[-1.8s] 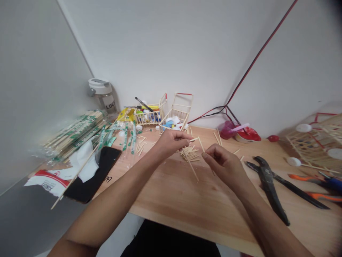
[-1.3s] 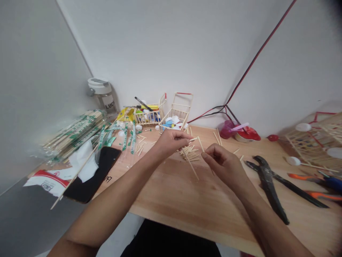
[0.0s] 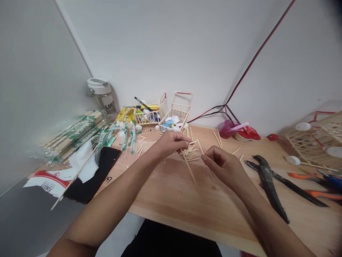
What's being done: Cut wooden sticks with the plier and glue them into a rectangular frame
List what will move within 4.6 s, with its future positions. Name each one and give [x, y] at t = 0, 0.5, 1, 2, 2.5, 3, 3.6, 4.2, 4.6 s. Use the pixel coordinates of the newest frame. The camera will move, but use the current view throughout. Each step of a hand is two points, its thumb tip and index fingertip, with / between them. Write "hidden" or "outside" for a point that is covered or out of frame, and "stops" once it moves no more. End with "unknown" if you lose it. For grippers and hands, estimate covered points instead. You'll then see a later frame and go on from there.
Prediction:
U-shaped wooden stick frame: [195, 153] [198, 163] [199, 171] [195, 155] [191, 147] [192, 148] stops
left hand: [190, 144]/[194, 143] [193, 153]/[198, 152] [195, 159]/[200, 160] [189, 146]/[194, 145] [184, 138]/[188, 136] [184, 139]/[189, 138] stops
right hand: [203, 156]/[209, 163] [205, 164]/[209, 170] [206, 169]/[210, 176] [200, 153]/[198, 152] [193, 144]/[193, 144] [194, 146]/[193, 145] [195, 146]/[194, 146] stops

